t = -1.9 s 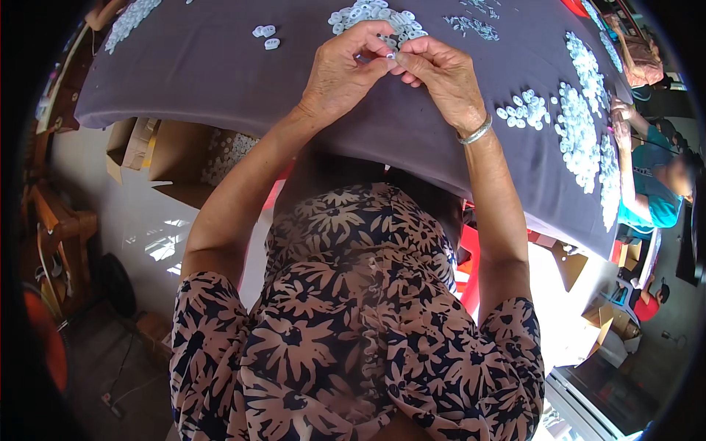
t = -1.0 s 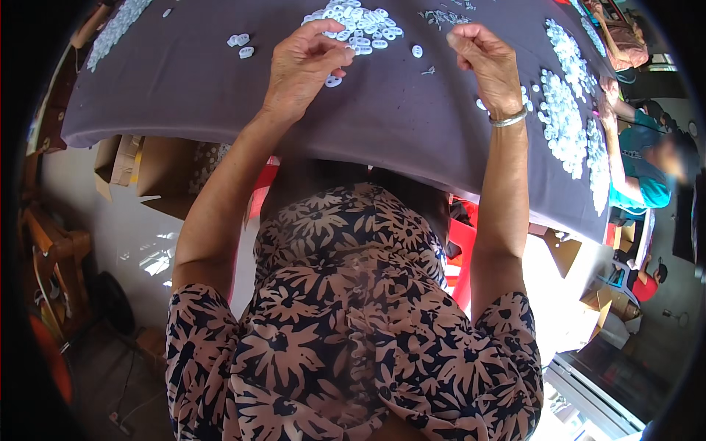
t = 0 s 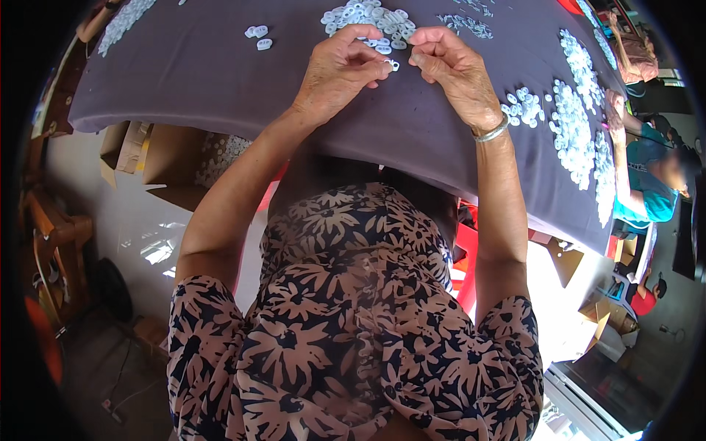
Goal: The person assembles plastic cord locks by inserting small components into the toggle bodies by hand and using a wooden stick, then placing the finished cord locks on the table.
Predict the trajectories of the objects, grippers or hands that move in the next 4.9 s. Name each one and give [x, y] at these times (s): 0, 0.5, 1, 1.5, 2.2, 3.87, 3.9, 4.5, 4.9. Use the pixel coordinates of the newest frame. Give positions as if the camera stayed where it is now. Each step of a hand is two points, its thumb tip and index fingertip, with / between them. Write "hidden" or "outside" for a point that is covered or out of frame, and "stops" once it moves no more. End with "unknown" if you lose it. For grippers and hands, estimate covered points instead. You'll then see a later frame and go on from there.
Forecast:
white oval cord lock body: hidden hidden hidden hidden hidden [428, 49] [423, 46] [390, 47] [386, 50]
left hand: [389, 66]/[384, 40] [393, 69]/[388, 43] [394, 70]/[389, 45] [391, 71]/[385, 50] [388, 66]/[374, 51] [381, 57]/[373, 37] stops
right hand: [419, 55]/[413, 50] [406, 56]/[400, 55] [401, 56]/[395, 55] [398, 59]/[393, 57] [394, 56]/[392, 59] [434, 53]/[433, 46] [429, 47]/[426, 40] [397, 41]/[392, 40] [398, 48]/[391, 43]

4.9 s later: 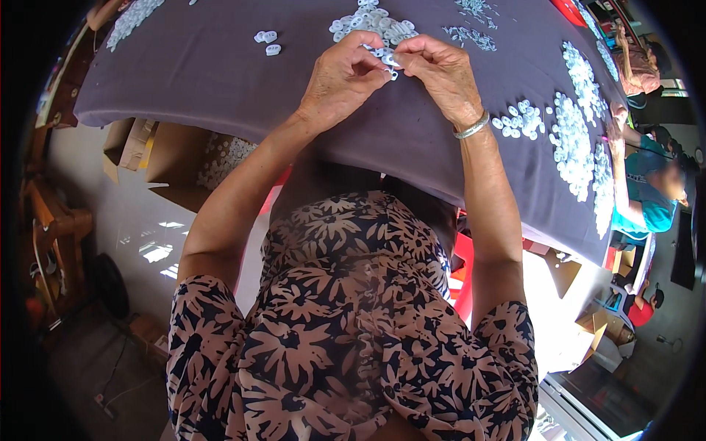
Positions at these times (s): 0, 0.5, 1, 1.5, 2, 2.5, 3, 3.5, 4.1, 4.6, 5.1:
white oval cord lock body: [392, 61] [392, 67] [389, 68] [390, 67] [390, 68] [393, 70] [395, 79] [395, 84] [389, 87] [402, 88] [401, 82]
left hand: [386, 75]/[382, 51] [388, 78]/[379, 49] [391, 77]/[381, 47] [386, 75]/[386, 46] [385, 65]/[385, 45] [391, 66]/[385, 46] [393, 72]/[401, 51] [390, 76]/[401, 53] [390, 76]/[401, 57] [401, 77]/[408, 50] [406, 73]/[424, 47]
right hand: [403, 59]/[397, 53] [402, 67]/[394, 60] [398, 67]/[392, 64] [394, 77]/[386, 65] [387, 80]/[386, 63] [381, 83]/[389, 59] [380, 87]/[399, 77] [379, 92]/[400, 84] [377, 95]/[396, 90] [379, 98]/[405, 85] [380, 101]/[406, 80]

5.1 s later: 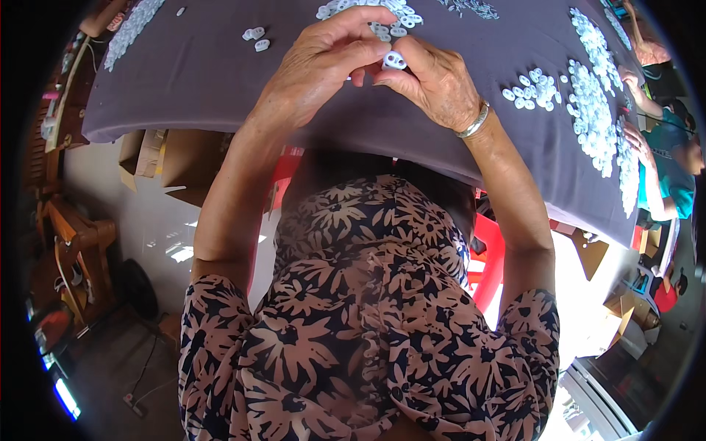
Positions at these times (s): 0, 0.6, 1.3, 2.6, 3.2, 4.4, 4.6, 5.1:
white plastic cord lock plunger: hidden hidden [399, 66] [400, 73] [395, 67] [379, 46] stops
left hand: [394, 49]/[412, 20] [396, 62]/[415, 20] [392, 64]/[387, 40] [393, 71]/[386, 42] [386, 64]/[379, 39] [374, 46]/[365, 23] [372, 46]/[363, 28] [374, 44]/[364, 33]
right hand: [376, 82]/[402, 57] [379, 76]/[401, 55] [432, 10]/[431, 30] [400, 58]/[394, 59] [396, 57]/[394, 53] [417, 43]/[412, 34] [408, 57]/[401, 46] [411, 54]/[405, 44]

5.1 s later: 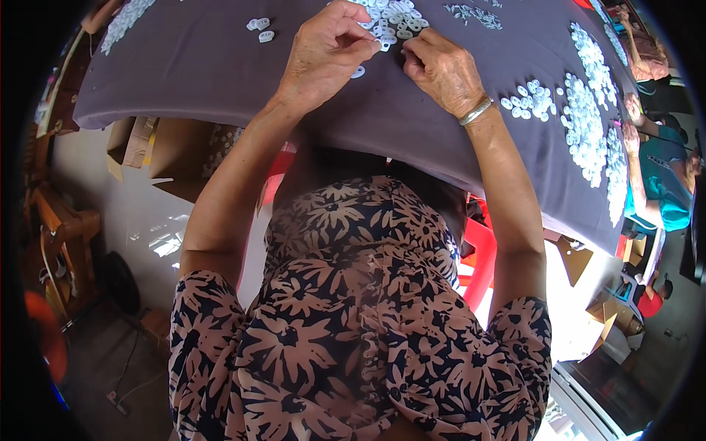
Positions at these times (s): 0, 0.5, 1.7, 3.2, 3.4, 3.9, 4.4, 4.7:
white plastic cord lock plunger: [384, 46] [397, 64] [401, 70] [399, 65] [403, 64] [405, 72] stops
left hand: [379, 44]/[371, 32] [391, 61]/[387, 37] [395, 68]/[395, 37] [394, 57]/[393, 37] [396, 58]/[395, 37] [402, 62]/[401, 39] [398, 58]/[412, 42] [400, 61]/[411, 41]
right hand: [413, 57]/[408, 47] [417, 45]/[405, 41] [411, 52]/[400, 46] [395, 73]/[391, 48] [397, 70]/[393, 46] [390, 78]/[399, 51] [388, 80]/[406, 59] [388, 79]/[408, 59]

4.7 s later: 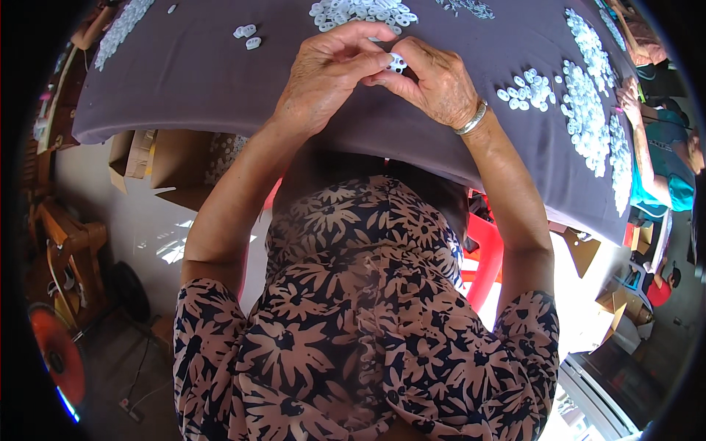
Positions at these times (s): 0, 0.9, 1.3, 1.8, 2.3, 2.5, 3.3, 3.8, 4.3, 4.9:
white oval cord lock body: [396, 62] [395, 67] [394, 69] [391, 59] [374, 58] [372, 57] [377, 61] [386, 54] [388, 45] [392, 47]
thin wooden stick: hidden hidden hidden hidden hidden hidden hidden hidden [405, 59] [409, 80]
left hand: [387, 58]/[397, 37] [387, 58]/[399, 43] [386, 62]/[393, 48] [380, 56]/[386, 33] [366, 56]/[371, 44] [367, 55]/[369, 44] [371, 58]/[366, 35] [382, 55]/[371, 31] [380, 47]/[369, 27] [382, 49]/[372, 31]
right hand: [377, 78]/[396, 56] [376, 81]/[401, 67] [375, 81]/[396, 64] [387, 72]/[405, 56] [537, 69]/[535, 67] [557, 87]/[555, 82] [554, 91]/[556, 92] [554, 72]/[555, 70] [411, 63]/[412, 61] [399, 61]/[402, 62]

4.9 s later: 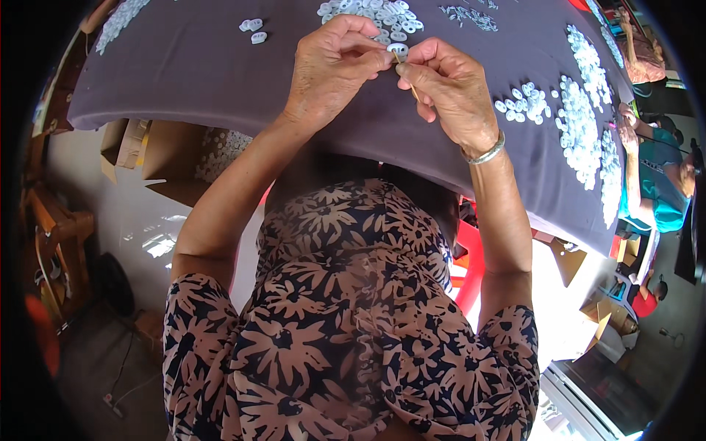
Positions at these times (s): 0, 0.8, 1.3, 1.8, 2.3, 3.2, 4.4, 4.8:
thin wooden stick: [411, 86] [409, 87] [414, 89] [419, 90] [408, 86] [392, 84] [401, 87] [407, 87]
left hand: [387, 53]/[379, 34] [384, 57]/[379, 36] [386, 58]/[380, 41] [394, 67]/[388, 53] [386, 57]/[382, 47] [377, 56]/[377, 52] [382, 57]/[380, 50] [386, 58]/[382, 50]
right hand: [403, 66]/[406, 67] [403, 66]/[405, 70] [408, 66]/[407, 64] [411, 73]/[411, 71] [413, 82]/[417, 70] [394, 64]/[399, 62] [401, 67]/[402, 63] [406, 67]/[406, 64]

